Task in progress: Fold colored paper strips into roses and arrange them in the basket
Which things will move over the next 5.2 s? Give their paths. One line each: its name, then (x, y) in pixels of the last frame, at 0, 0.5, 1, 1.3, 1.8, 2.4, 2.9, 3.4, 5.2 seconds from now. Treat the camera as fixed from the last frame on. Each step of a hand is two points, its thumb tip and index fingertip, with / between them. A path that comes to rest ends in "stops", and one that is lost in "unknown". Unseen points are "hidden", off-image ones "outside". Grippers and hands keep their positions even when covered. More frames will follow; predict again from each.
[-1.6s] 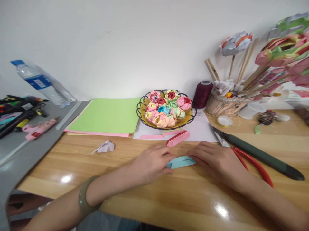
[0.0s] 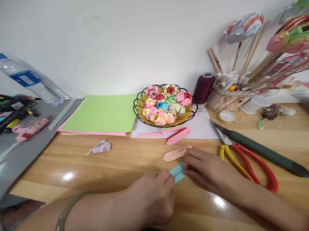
left hand: (167, 192)/(166, 196) (174, 197)/(178, 182) (175, 197)/(177, 183) (174, 195)/(175, 185) (173, 198)/(173, 187) (173, 191)/(175, 181) (173, 192)/(174, 181) (171, 192)/(175, 183) (160, 180)/(162, 179)
right hand: (188, 169)/(188, 174) (187, 166)/(188, 173) (187, 165)/(188, 173) (188, 165)/(187, 172) (188, 167)/(186, 172) (188, 166)/(184, 170) (194, 178)/(184, 176) (217, 187)/(191, 169) (186, 175)/(180, 173)

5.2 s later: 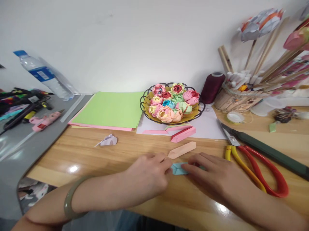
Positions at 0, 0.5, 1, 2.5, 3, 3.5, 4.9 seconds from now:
light blue folded paper strip: (179, 169) (179, 167) (178, 168) (187, 165) (187, 165) (187, 165) (183, 165)
left hand: (164, 176)/(166, 174) (166, 175)/(167, 175) (168, 175)/(165, 174) (177, 164)/(174, 168) (175, 163)/(174, 166) (172, 163)/(172, 163) (187, 166)/(186, 168)
right hand: (191, 172)/(184, 170) (190, 178)/(181, 174) (190, 178)/(182, 175) (199, 162)/(198, 167) (200, 162)/(198, 166) (198, 160)/(196, 163) (195, 166)/(187, 168)

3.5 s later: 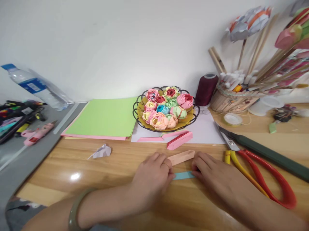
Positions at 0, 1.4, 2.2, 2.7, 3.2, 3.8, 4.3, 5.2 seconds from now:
light blue folded paper strip: (183, 175) (178, 177) (185, 172) (186, 174) (187, 180) (186, 163) (195, 154) (198, 142)
peach folded paper strip: (181, 157) (181, 157) (181, 157) (181, 157) (181, 157) (181, 157) (181, 157) (187, 165)
left hand: (169, 173)/(169, 172) (182, 179)/(182, 180) (175, 172)/(177, 176) (179, 173)/(180, 177) (182, 181)/(183, 185) (169, 164)/(172, 169) (166, 154)/(170, 161) (180, 168)/(178, 163)
right hand: (196, 168)/(194, 171) (191, 178)/(182, 181) (201, 171)/(193, 176) (196, 176)/(184, 174) (195, 178)/(189, 182) (202, 165)/(194, 154) (216, 154)/(205, 154) (189, 163)/(186, 162)

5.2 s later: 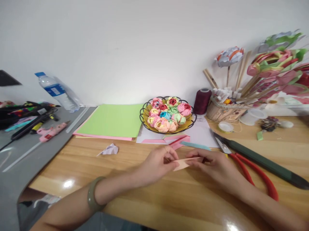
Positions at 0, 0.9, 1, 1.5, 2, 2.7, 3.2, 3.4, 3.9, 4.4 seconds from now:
peach folded paper strip: (186, 163) (187, 160) (187, 160) (182, 168) (179, 167) (175, 167) stops
left hand: (180, 165)/(178, 161) (183, 167)/(181, 167) (182, 163)/(179, 163) (174, 169)/(176, 171) (175, 171)/(177, 170) (167, 176)/(170, 177) (168, 182)/(170, 181) (167, 184)/(168, 186) (166, 184)/(167, 188) (171, 183)/(175, 177)
right hand: (188, 159)/(185, 160) (189, 156)/(186, 147) (190, 155)/(186, 148) (189, 161)/(186, 159) (187, 165)/(181, 165) (183, 166)/(185, 169) (182, 166)/(183, 171) stops

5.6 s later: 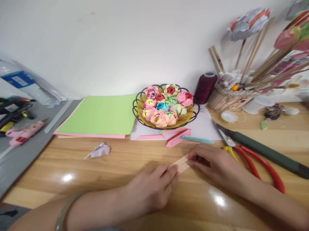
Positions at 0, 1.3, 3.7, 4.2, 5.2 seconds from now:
light blue folded paper strip: (197, 139) (197, 139) (197, 139) (197, 139) (191, 150)
peach folded paper strip: (181, 165) (182, 164) (182, 165) (187, 164) (184, 160)
left hand: (167, 185)/(178, 173) (166, 184)/(177, 175) outside (182, 169)/(177, 168) (188, 166)/(190, 162)
right hand: (191, 159)/(190, 162) (192, 156)/(190, 161) (196, 160)/(191, 165) (198, 152)/(192, 139) (209, 159)/(201, 154)

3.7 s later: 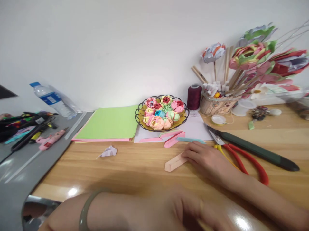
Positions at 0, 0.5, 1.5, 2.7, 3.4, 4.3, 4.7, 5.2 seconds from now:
light blue folded paper strip: (190, 140) (190, 140) (180, 145) (185, 156) (181, 153) (183, 149) (183, 146) (179, 152)
peach folded paper strip: (177, 162) (181, 160) (177, 155) hidden (176, 151) (181, 149) (181, 147) (177, 152)
narrow pink folded paper strip: (151, 139) (151, 139) (151, 139) (151, 139) (151, 139) (155, 143) (157, 144) (172, 151)
left hand: outside (177, 165)/(174, 164) (179, 159)/(182, 157) (180, 160)/(187, 156) (182, 153)/(183, 146) (164, 144)/(167, 146) (148, 142)/(151, 147) (170, 159)/(174, 158)
right hand: (188, 156)/(185, 161) (190, 149)/(184, 138) (195, 152)/(188, 148) (193, 153)/(185, 147) (182, 155)/(183, 163) (184, 155)/(188, 167) (184, 153)/(185, 161) (182, 160)/(187, 168)

